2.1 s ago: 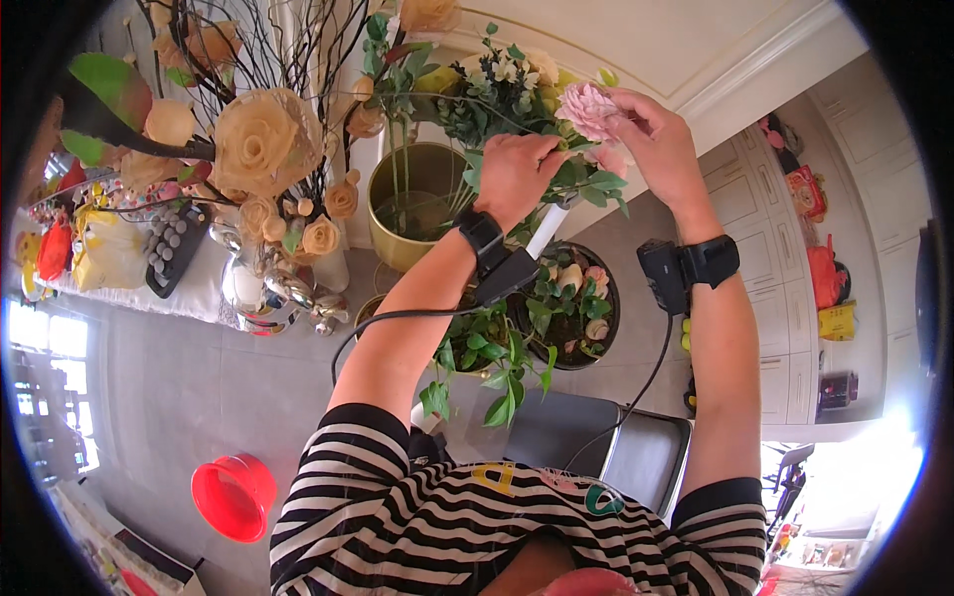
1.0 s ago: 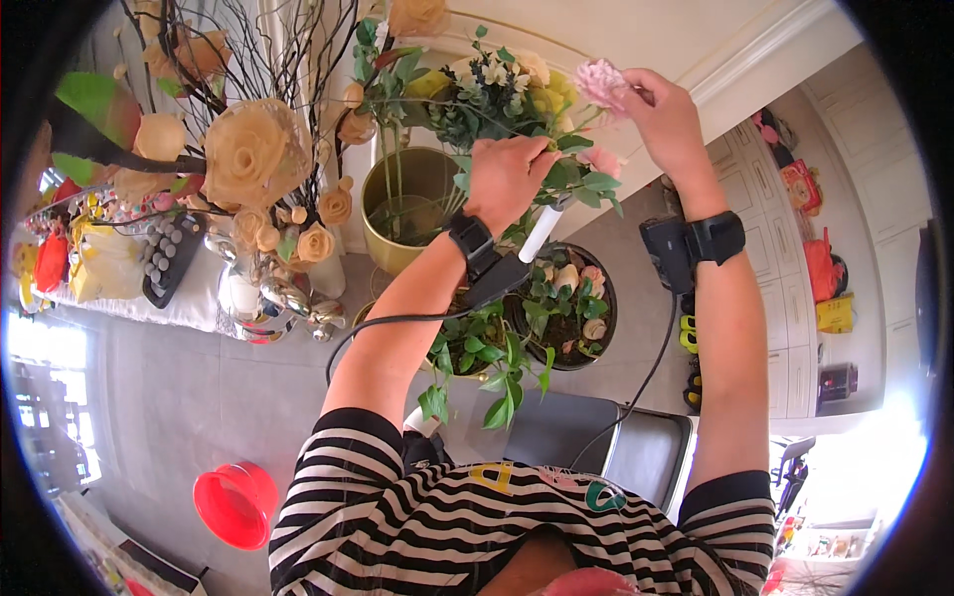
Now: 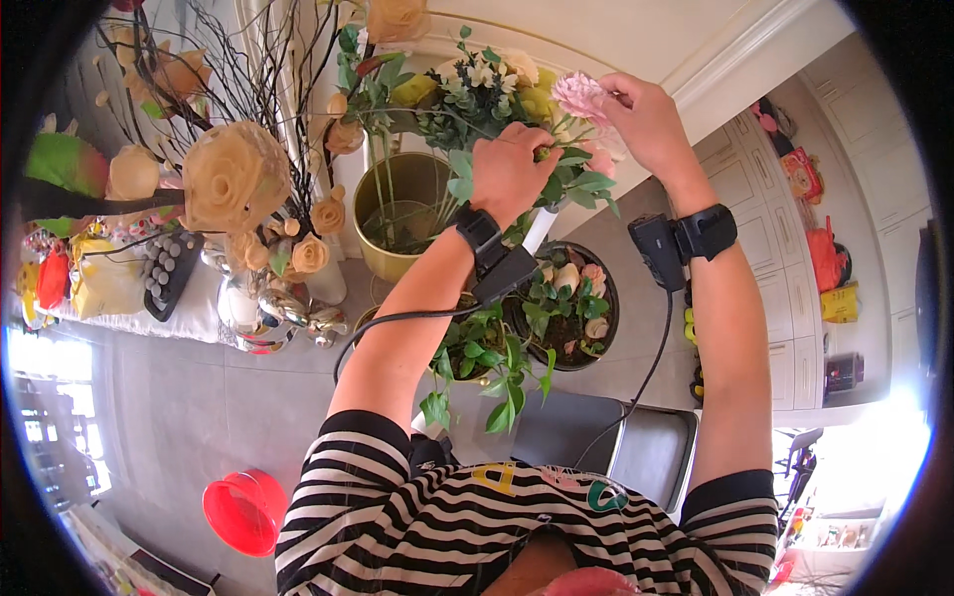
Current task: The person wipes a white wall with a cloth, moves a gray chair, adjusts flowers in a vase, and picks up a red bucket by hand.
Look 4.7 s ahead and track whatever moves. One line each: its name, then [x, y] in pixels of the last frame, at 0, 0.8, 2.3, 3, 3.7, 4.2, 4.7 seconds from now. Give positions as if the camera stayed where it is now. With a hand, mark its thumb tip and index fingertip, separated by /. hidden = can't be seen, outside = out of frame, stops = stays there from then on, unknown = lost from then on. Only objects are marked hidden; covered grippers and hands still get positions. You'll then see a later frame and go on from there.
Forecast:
large pink artificial flower: [578, 95] [566, 103] [568, 102] [551, 118] [555, 113] [561, 111] [556, 89]
left hand: [557, 148]/[545, 143] [551, 142]/[541, 138] [555, 155]/[543, 142] [551, 152]/[538, 144] [550, 149]/[534, 151] [554, 149]/[539, 154] [545, 136]/[526, 126]
right hand: [600, 95]/[602, 91] [586, 99]/[589, 95] [586, 100]/[589, 98] [582, 118]/[576, 103] [590, 114]/[577, 92] [586, 111]/[578, 98] [578, 90]/[585, 88]

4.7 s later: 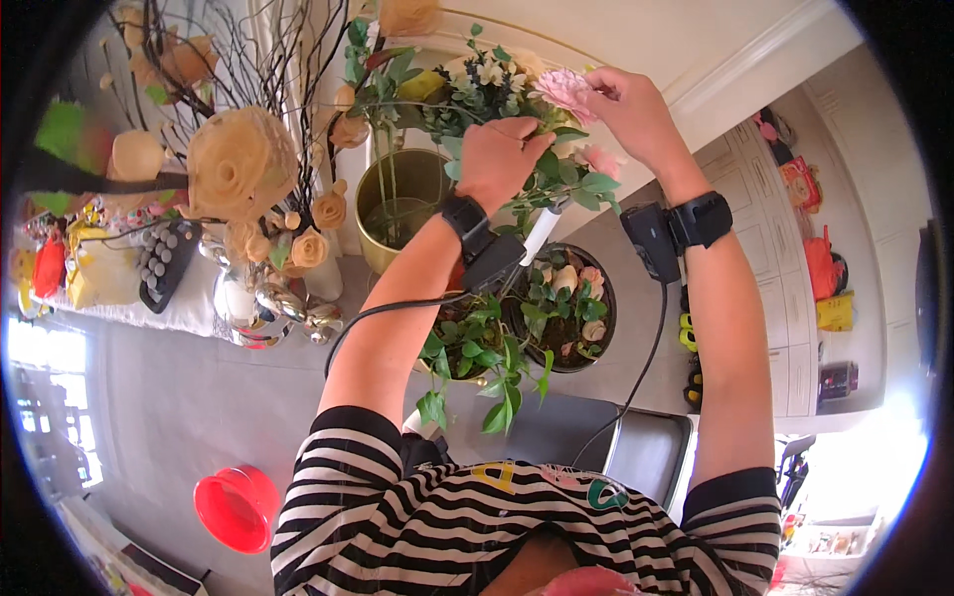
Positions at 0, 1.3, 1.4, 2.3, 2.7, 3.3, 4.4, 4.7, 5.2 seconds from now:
large pink artificial flower: [563, 91] [580, 77] [572, 79] [542, 104] [537, 105] [518, 88] stops
left hand: [551, 137]/[532, 126] [539, 137]/[527, 121] [539, 137]/[528, 122] [543, 138]/[526, 124] [546, 154]/[518, 129] [406, 396]/[395, 375] [463, 533]/[457, 520] [387, 533]/[379, 519] [389, 519]/[381, 507]
right hand: [585, 92]/[592, 90] [607, 84]/[605, 76] [601, 84]/[601, 75] [561, 96]/[565, 90] [565, 108]/[565, 79] [644, 416]/[647, 403] [578, 464]/[591, 454] [574, 462]/[593, 449] [580, 471]/[597, 459]

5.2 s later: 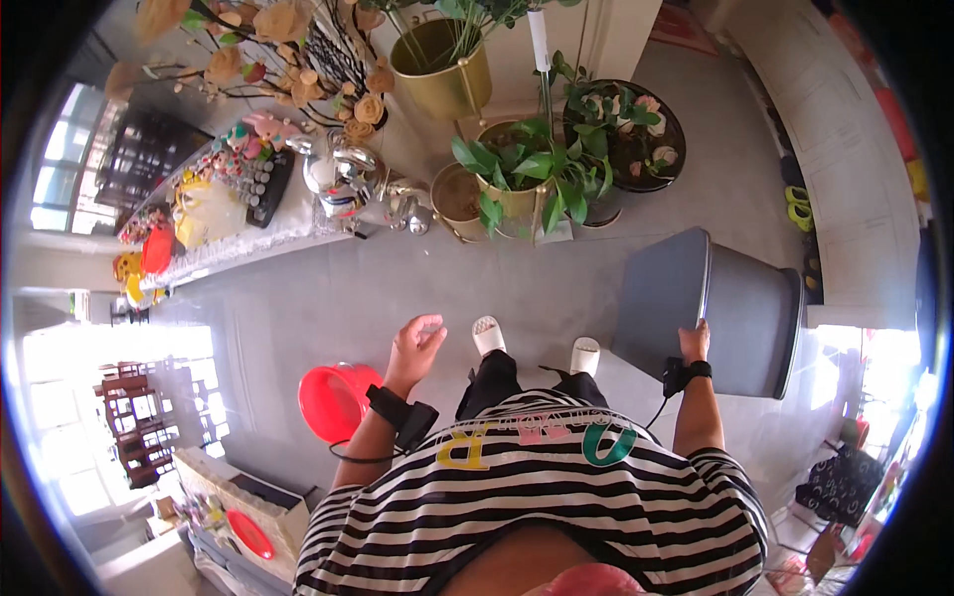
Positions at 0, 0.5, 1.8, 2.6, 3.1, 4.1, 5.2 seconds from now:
gray stool-like chair: [711, 316] [714, 316] [718, 314] [707, 310] [685, 270] [680, 240] [616, 277]
left hand: [443, 327]/[438, 317] [581, 360]/[573, 347] [692, 347]/[653, 329] [663, 349]/[638, 338] [658, 334]/[636, 336] [660, 307]/[637, 315] [479, 496]/[472, 496]
right hand: [680, 325]/[700, 313] [677, 332]/[692, 309] [771, 351]/[778, 354] [768, 326]/[772, 334] [756, 254]/[764, 255] [754, 259]/[765, 241] [600, 392]/[597, 385]

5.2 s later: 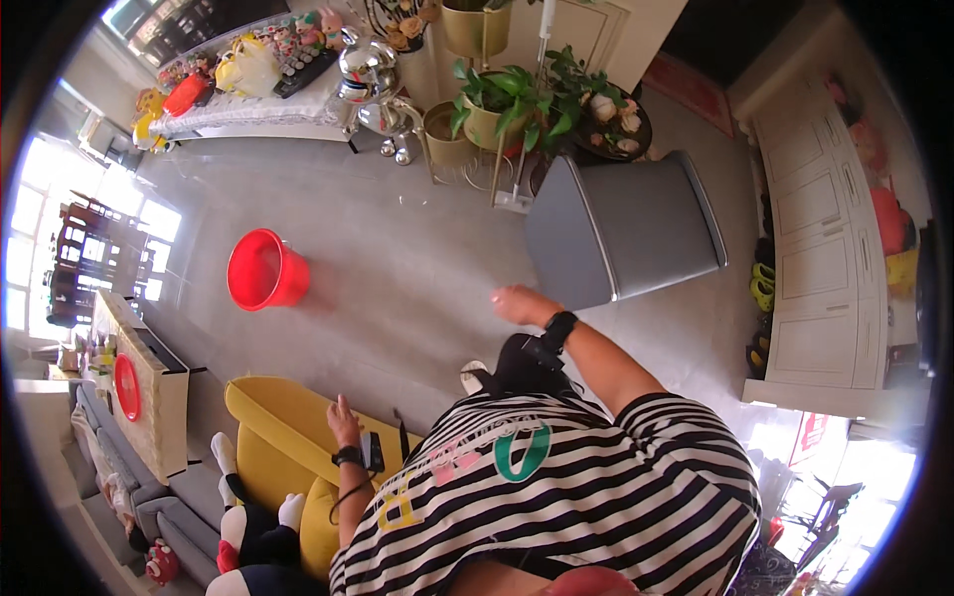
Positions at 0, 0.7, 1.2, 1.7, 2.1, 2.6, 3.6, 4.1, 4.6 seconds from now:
red plastic bucket: [267, 271] [267, 271] [267, 271] [266, 272] [264, 271] [269, 277] [300, 257] [356, 251] [406, 246]
left hand: [342, 391]/[337, 398] [276, 327]/[270, 341] [244, 337]/[249, 344] [314, 348]/[312, 358] [336, 332]/[324, 337] [349, 347]/[343, 347] unknown
right hand: [497, 305]/[497, 301] [399, 204]/[404, 203] [288, 249]/[292, 244] [290, 263]/[298, 251] [295, 257]/[302, 251] [300, 262]/[306, 256] [334, 261]/[342, 262] [399, 256]/[408, 259] [455, 248]/[463, 249]

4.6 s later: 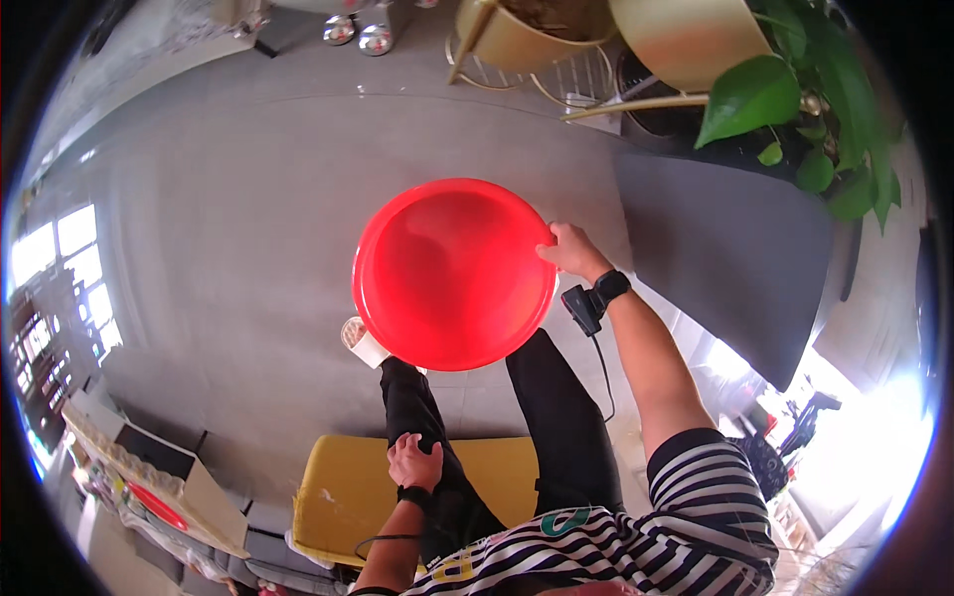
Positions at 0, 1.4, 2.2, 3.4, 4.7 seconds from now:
red plastic bucket: [455, 273] [682, 433] [682, 433] [493, 241] [575, 261]
left hand: [436, 443]/[418, 433] [600, 396]/[605, 386] [528, 368]/[533, 342] [387, 384]/[375, 334] [387, 374]/[377, 335]
right hand: [539, 245]/[548, 238] [577, 519]/[569, 517] [564, 479]/[563, 481] [508, 316]/[508, 320] [612, 263]/[628, 249]

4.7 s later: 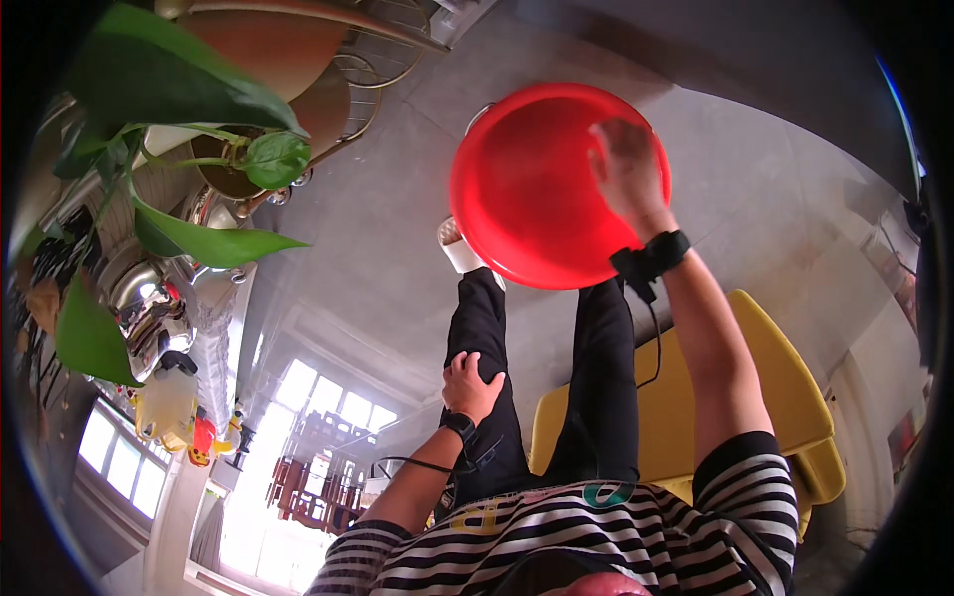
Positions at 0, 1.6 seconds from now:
left hand: [498, 372]/[475, 351] [493, 227]/[510, 229]
right hand: [596, 147]/[596, 118] [555, 234]/[560, 235]

